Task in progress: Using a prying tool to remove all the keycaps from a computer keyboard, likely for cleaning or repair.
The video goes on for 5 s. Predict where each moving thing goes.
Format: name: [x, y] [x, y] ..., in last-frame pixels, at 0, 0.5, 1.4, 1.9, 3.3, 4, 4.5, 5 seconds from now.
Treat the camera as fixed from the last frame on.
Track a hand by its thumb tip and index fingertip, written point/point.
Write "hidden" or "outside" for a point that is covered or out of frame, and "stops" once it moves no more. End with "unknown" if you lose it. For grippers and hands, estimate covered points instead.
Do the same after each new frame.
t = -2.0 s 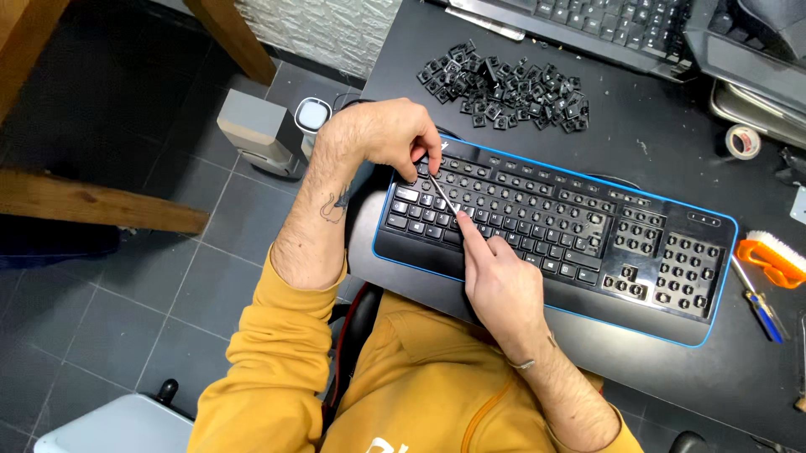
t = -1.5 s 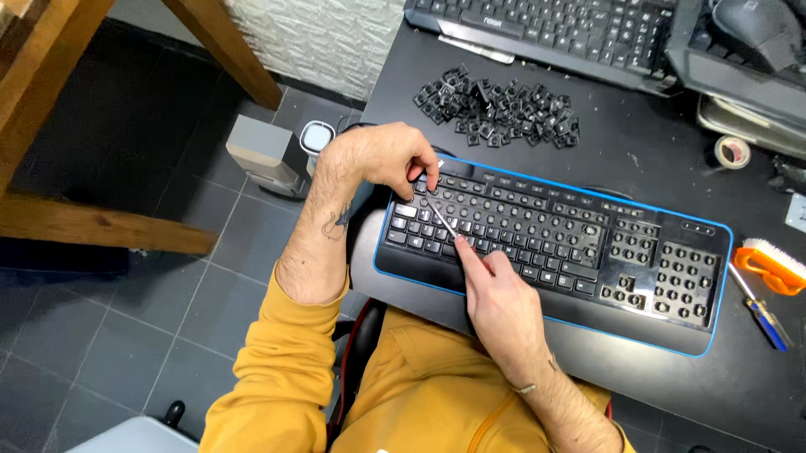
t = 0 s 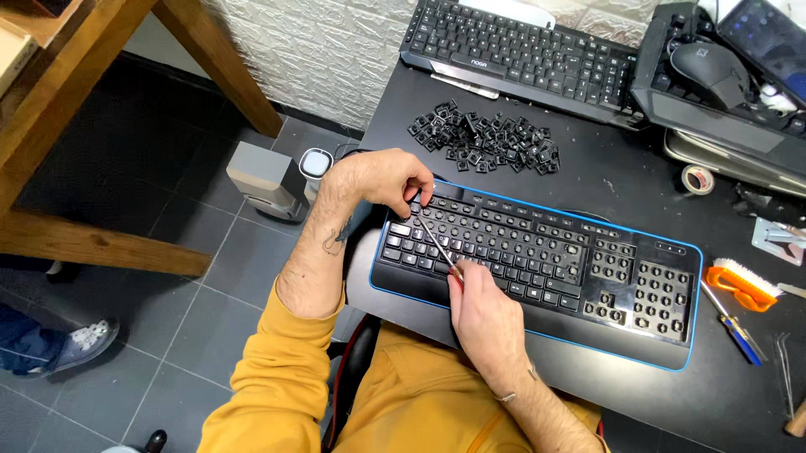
red-handled screwdriver: [453, 268] [448, 268] [445, 267] [446, 251] [514, 316] [504, 304] [438, 258] [446, 241]
left hand: [402, 210]/[418, 206] [401, 211]/[421, 209] [402, 214]/[420, 210] [403, 219]/[424, 208] [470, 175]/[471, 176] [427, 194]/[436, 194] [410, 198]/[420, 185] [406, 205]/[419, 196]
right hand: [452, 281]/[459, 268] [448, 278]/[455, 268] [444, 280]/[452, 265] [444, 259]/[444, 244] [518, 327]/[515, 307] [508, 316]/[504, 301] [443, 271]/[439, 256] [453, 254]/[444, 241]

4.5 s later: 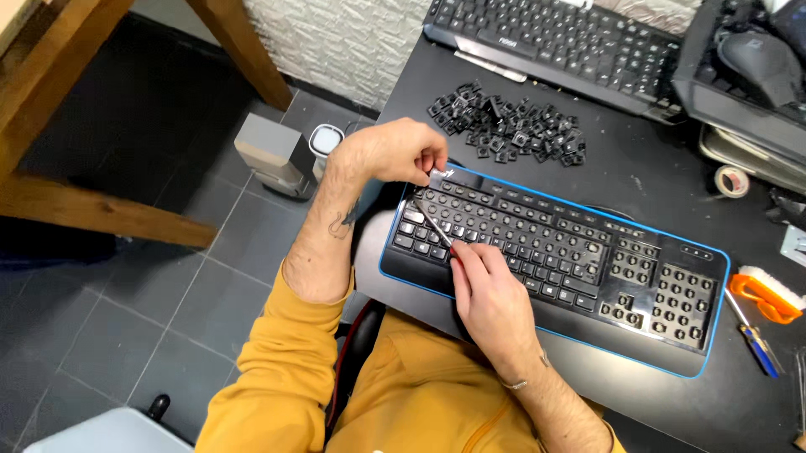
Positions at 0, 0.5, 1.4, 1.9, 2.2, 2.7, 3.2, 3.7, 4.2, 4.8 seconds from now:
red-handled screwdriver: [452, 248] [461, 230] [468, 221] [474, 213] [477, 212] [481, 215] [481, 207] [478, 209] [488, 224] [595, 323]
black keycap: [417, 193] [417, 193] [417, 193] [417, 193] [417, 193] [417, 193] [422, 186] [420, 186] [423, 181] [450, 171]
left hand: [425, 183]/[437, 169] [420, 190]/[434, 180] [420, 190]/[435, 181] [420, 188]/[435, 179] [419, 190]/[435, 181] [421, 191]/[435, 181] [416, 196]/[435, 181] [411, 195]/[434, 181] [416, 187]/[432, 180] [442, 166]/[450, 172]
right hand: [456, 261]/[453, 246] [467, 244]/[459, 229] [476, 228]/[469, 220] [481, 220]/[475, 214] [489, 220]/[482, 217] [491, 222]/[486, 218] [485, 208]/[478, 205] [479, 215]/[471, 205] [493, 233]/[485, 225] [601, 336]/[602, 319]

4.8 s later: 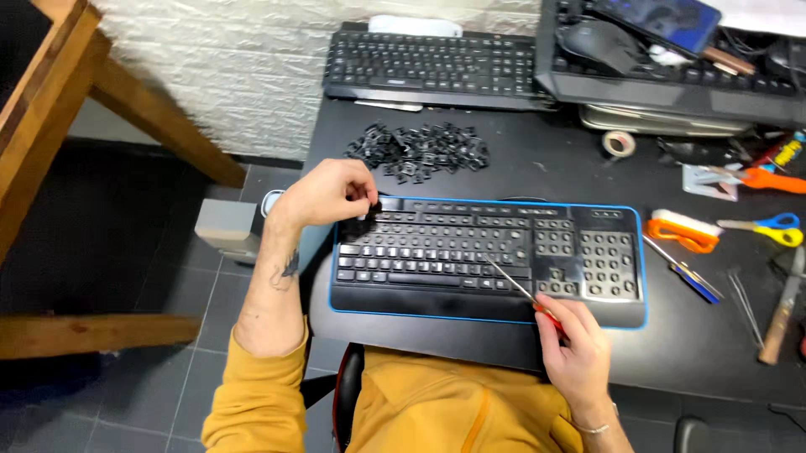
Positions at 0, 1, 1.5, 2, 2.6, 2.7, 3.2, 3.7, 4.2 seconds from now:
red-handled screwdriver: [535, 303] [558, 294] [569, 298] [563, 317] [569, 300] [569, 301] [559, 307] [555, 316] [557, 316]
black keycap: hidden hidden hidden [507, 259] [507, 259] [507, 259] [507, 260] [508, 256] [479, 209]
left hand: [362, 203]/[370, 207] [483, 228]/[474, 226] [501, 289]/[506, 273] [498, 285]/[503, 276] [499, 283]/[506, 276] [499, 284]/[506, 277] [502, 271]/[518, 254] [503, 265]/[517, 247] [471, 213]/[489, 198]
right hand: [544, 313]/[539, 298] [563, 304]/[563, 293] [569, 307]/[576, 295] [570, 325]/[564, 316] [575, 309]/[569, 298] [577, 310]/[571, 299] [561, 318]/[558, 303] [561, 325]/[558, 308] [559, 323]/[559, 311]

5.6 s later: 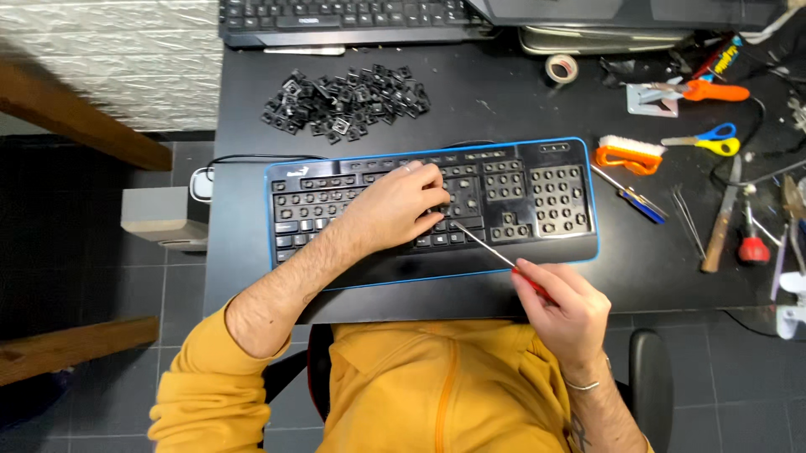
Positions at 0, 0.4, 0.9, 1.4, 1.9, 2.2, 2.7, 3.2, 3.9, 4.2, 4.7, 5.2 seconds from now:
red-handled screwdriver: [515, 268] [512, 260] [507, 251] [496, 268] [491, 274] [490, 272] [491, 271] [487, 274] [492, 265] [491, 259] [485, 256] [480, 272]
black keycap: [446, 211] [446, 211] [446, 211] [440, 209] [429, 187] [332, 105] hidden hidden hidden hidden hidden hidden
left hand: [440, 216]/[440, 205] [451, 225]/[451, 210] [453, 227]/[450, 209] [444, 219]/[443, 208] [427, 198]/[430, 184] [331, 113]/[331, 105] [308, 100]/[326, 103] [395, 189]/[401, 188] [433, 221]/[440, 228] [433, 222]/[444, 227] [433, 227]/[447, 223] [433, 223]/[435, 209]
right hand: [517, 272]/[517, 265] [520, 267]/[514, 258] [514, 259]/[505, 252] [499, 280]/[502, 276] [492, 283]/[500, 269] [493, 284]/[502, 270] [494, 282]/[503, 269] [492, 281]/[494, 276] [500, 272]/[498, 266] [500, 269]/[497, 261] [491, 266]/[489, 254] [481, 286]/[485, 281]

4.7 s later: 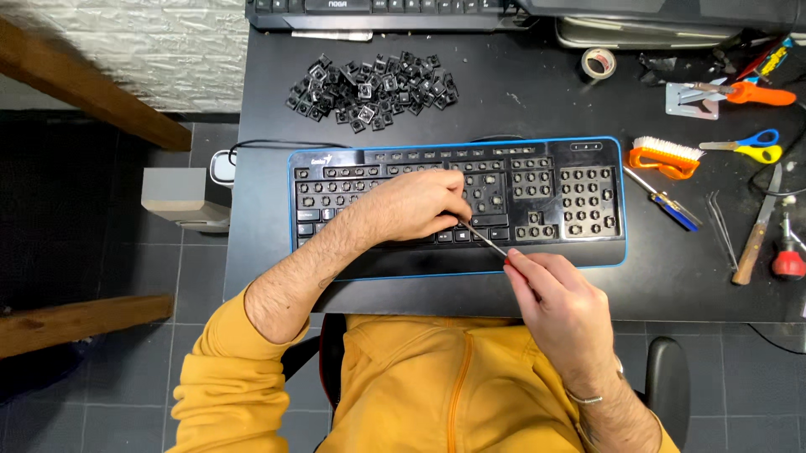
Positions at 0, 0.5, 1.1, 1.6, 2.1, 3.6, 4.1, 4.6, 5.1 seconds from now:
red-handled screwdriver: [508, 257] [499, 272] [504, 270] [505, 267] [505, 270] [491, 257] [490, 272] stops
black keycap: [460, 219] [457, 209] [440, 180] [368, 101] hidden hidden hidden hidden hidden
black keycap: hidden hidden hidden hidden hidden [442, 219] [441, 211] [442, 207] [416, 163]
left hand: [453, 223]/[468, 220] [454, 219]/[457, 206] [437, 188]/[442, 178] [366, 104]/[368, 102] [378, 108]/[383, 112] [439, 225]/[449, 221] [440, 223]/[447, 207] [439, 221]/[445, 206] [414, 165]/[417, 163]
right hand: [513, 266]/[512, 255] [499, 286]/[504, 281] [508, 283]/[518, 271] [509, 282]/[519, 267] [510, 283]/[518, 268] [497, 267]/[493, 259] [490, 287]/[492, 283] [492, 284]/[498, 267] [491, 286]/[500, 268]

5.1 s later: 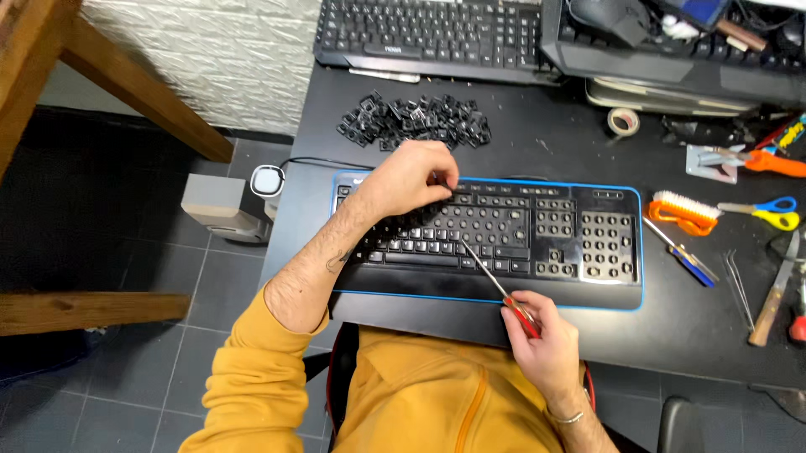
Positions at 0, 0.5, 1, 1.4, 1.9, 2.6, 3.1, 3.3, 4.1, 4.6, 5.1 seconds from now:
red-handled screwdriver: [508, 298] [509, 295] [509, 294] [514, 296] [515, 290] [504, 286] [497, 282] [500, 289] stops
black keycap: [450, 190] [398, 128] hidden hidden hidden hidden hidden hidden hidden hidden hidden
black keycap: hidden hidden hidden hidden [455, 241] [455, 241] [455, 241] [456, 235] [455, 223] [406, 130] hidden
left hand: [447, 192]/[450, 190] [394, 128]/[401, 127] [394, 132]/[402, 139] [432, 173]/[437, 181] [447, 244]/[463, 244] [450, 245]/[464, 251] [450, 245]/[464, 252] [452, 248]/[464, 239] [447, 229]/[454, 224] [406, 135]/[406, 131] [408, 134]/[415, 137]
right hand: [507, 314]/[517, 298] [507, 312]/[517, 296] [508, 311]/[518, 295] [516, 312]/[524, 298] [524, 300]/[518, 291] [514, 295]/[510, 289] [506, 293]/[503, 285] [505, 303]/[508, 293] [501, 315]/[513, 304] [500, 316]/[511, 301] [503, 312]/[509, 298]

